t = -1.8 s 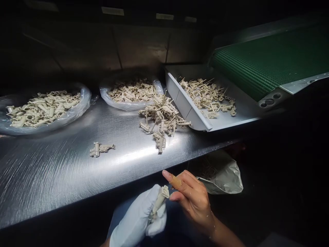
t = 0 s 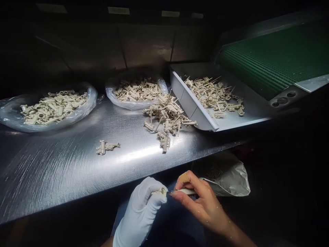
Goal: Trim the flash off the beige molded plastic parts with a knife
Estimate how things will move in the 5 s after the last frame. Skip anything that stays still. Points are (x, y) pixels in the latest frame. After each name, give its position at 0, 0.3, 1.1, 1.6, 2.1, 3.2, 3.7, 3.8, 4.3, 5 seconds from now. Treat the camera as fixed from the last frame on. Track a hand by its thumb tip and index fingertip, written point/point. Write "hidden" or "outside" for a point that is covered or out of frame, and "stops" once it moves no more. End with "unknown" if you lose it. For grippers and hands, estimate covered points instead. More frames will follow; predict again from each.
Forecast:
white-handled trimming knife: (186, 191) (186, 190) (183, 192) (182, 190) (185, 191) (187, 191) (187, 182) (188, 182) (203, 178) (193, 180)
left hand: (163, 189)/(162, 205) (162, 190)/(163, 204) (160, 192)/(165, 203) (160, 190)/(164, 203) (160, 195)/(166, 201) (158, 193)/(165, 192) (160, 185)/(163, 198) stops
right hand: (174, 190)/(177, 193) (171, 190)/(177, 192) (173, 194)/(177, 192) (172, 193)/(177, 191) (172, 190)/(175, 191) (173, 191)/(177, 190) (185, 184)/(178, 181) (190, 183)/(178, 181) (184, 179)/(177, 176) (181, 183)/(169, 170)

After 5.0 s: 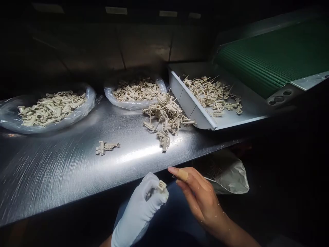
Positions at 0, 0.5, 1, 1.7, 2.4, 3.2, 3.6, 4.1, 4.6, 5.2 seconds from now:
beige molded plastic part: (160, 187) (156, 190) (156, 191) (157, 190) (156, 188) (156, 188) (157, 191) (158, 195) (160, 194) (161, 189)
white-handled trimming knife: (193, 178) (185, 186) (185, 187) (187, 189) (193, 179) (206, 180) (190, 180) (190, 184) (187, 189) (195, 193)
left hand: (167, 187)/(162, 199) (161, 188)/(164, 192) (162, 190)/(164, 196) (165, 187)/(165, 199) (156, 188)/(165, 184) (153, 187)/(160, 185) (154, 189)/(162, 180) (156, 192)/(166, 192) (159, 188)/(166, 203) (162, 188)/(172, 190)
right hand: (180, 181)/(169, 169) (168, 190)/(162, 169) (169, 192)/(161, 174) (168, 193)/(160, 174) (175, 185)/(165, 167) (177, 181)/(179, 193) (176, 178)/(180, 184) (174, 187)/(177, 193) (169, 188)/(172, 194) (178, 200)/(172, 205)

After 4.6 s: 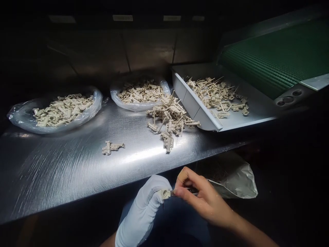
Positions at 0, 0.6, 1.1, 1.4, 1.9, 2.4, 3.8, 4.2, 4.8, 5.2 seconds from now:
beige molded plastic part: (164, 194) (166, 189) (165, 186) (150, 173) (123, 150) stops
beige molded plastic part: hidden hidden hidden hidden (154, 196) (162, 180) (168, 191) (170, 197) (170, 189) (167, 186)
white-handled trimming knife: (191, 190) (200, 194) (199, 196) (194, 191) (179, 194) (188, 186) (190, 183) (193, 191) (191, 187) (192, 186)
left hand: (163, 188)/(170, 203) (166, 188)/(176, 190) (164, 185)/(171, 188) (149, 170)/(153, 173) (145, 173)/(157, 154) (162, 173)/(168, 189) (171, 181)/(170, 200) (180, 200)/(163, 216) (175, 182)/(170, 201) (170, 186)/(167, 198)
right hand: (174, 188)/(176, 194) (182, 200)/(176, 205) (181, 198)/(175, 203) (179, 189)/(171, 191) (155, 202)/(155, 191) (176, 192)/(170, 170) (179, 193)/(171, 166) (177, 199)/(167, 176) (177, 190)/(168, 171) (176, 186)/(172, 167)

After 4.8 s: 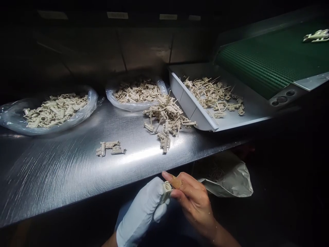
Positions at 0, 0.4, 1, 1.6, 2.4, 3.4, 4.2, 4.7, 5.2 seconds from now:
beige molded plastic part: (166, 191) (163, 187) (162, 188) (162, 189) (161, 198) (157, 189) (158, 187) (152, 193) (157, 193)
white-handled trimming knife: (186, 189) (188, 188) (193, 185) (187, 187) (188, 187) (195, 190) (213, 184) (198, 180) (192, 182)
left hand: (170, 184)/(165, 203) (165, 188)/(163, 200) (162, 187)/(163, 199) (165, 188)/(163, 203) (172, 205)/(158, 211) (166, 187)/(169, 189) (157, 185)/(165, 186) (153, 189)/(159, 186) (161, 191)/(164, 200)
right hand: (172, 192)/(163, 173) (172, 188)/(167, 169) (171, 187)/(164, 168) (171, 189)/(164, 168) (170, 194)/(162, 170) (171, 206)/(162, 183) (177, 189)/(177, 199) (178, 179)/(180, 186) (179, 183)/(178, 187)

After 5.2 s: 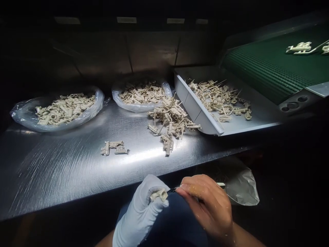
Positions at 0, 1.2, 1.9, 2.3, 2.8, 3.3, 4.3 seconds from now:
beige molded plastic part: (159, 196) (156, 192) (156, 194) (158, 197) (159, 197) (159, 194) (162, 189)
white-handled trimming knife: (195, 187) (184, 191) (184, 192) (184, 195) (189, 195) (190, 191) (188, 187)
left hand: (164, 194)/(167, 203) (160, 189)/(161, 199) (160, 190)/(161, 201) (163, 195)/(164, 208) (163, 193)/(163, 208) (162, 191)/(164, 202) (168, 188)/(162, 201)
right hand: (182, 187)/(181, 191) (177, 195)/(165, 179) (174, 193)/(178, 191) (172, 192)/(175, 193) (175, 194)/(180, 197) (173, 190)/(179, 193) (172, 188)/(169, 177)

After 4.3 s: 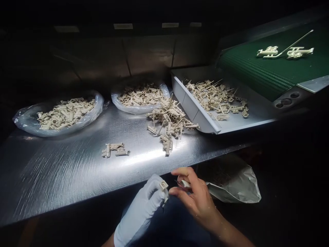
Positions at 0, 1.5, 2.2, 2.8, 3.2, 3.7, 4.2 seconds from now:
beige molded plastic part: (162, 187) (157, 190) (160, 189) (159, 190) (162, 192) (163, 197) (166, 192)
left hand: (168, 186)/(163, 199) (165, 188)/(167, 194) (164, 187)/(166, 192) (158, 189)/(171, 190) (161, 189)/(170, 203) (162, 192)/(170, 203) (165, 190)/(168, 199)
right hand: (171, 185)/(169, 176) (169, 191)/(162, 172) (175, 185)/(168, 182) (176, 187)/(166, 184) (175, 186)/(175, 190) (174, 190)/(175, 195) (173, 187)/(172, 185)

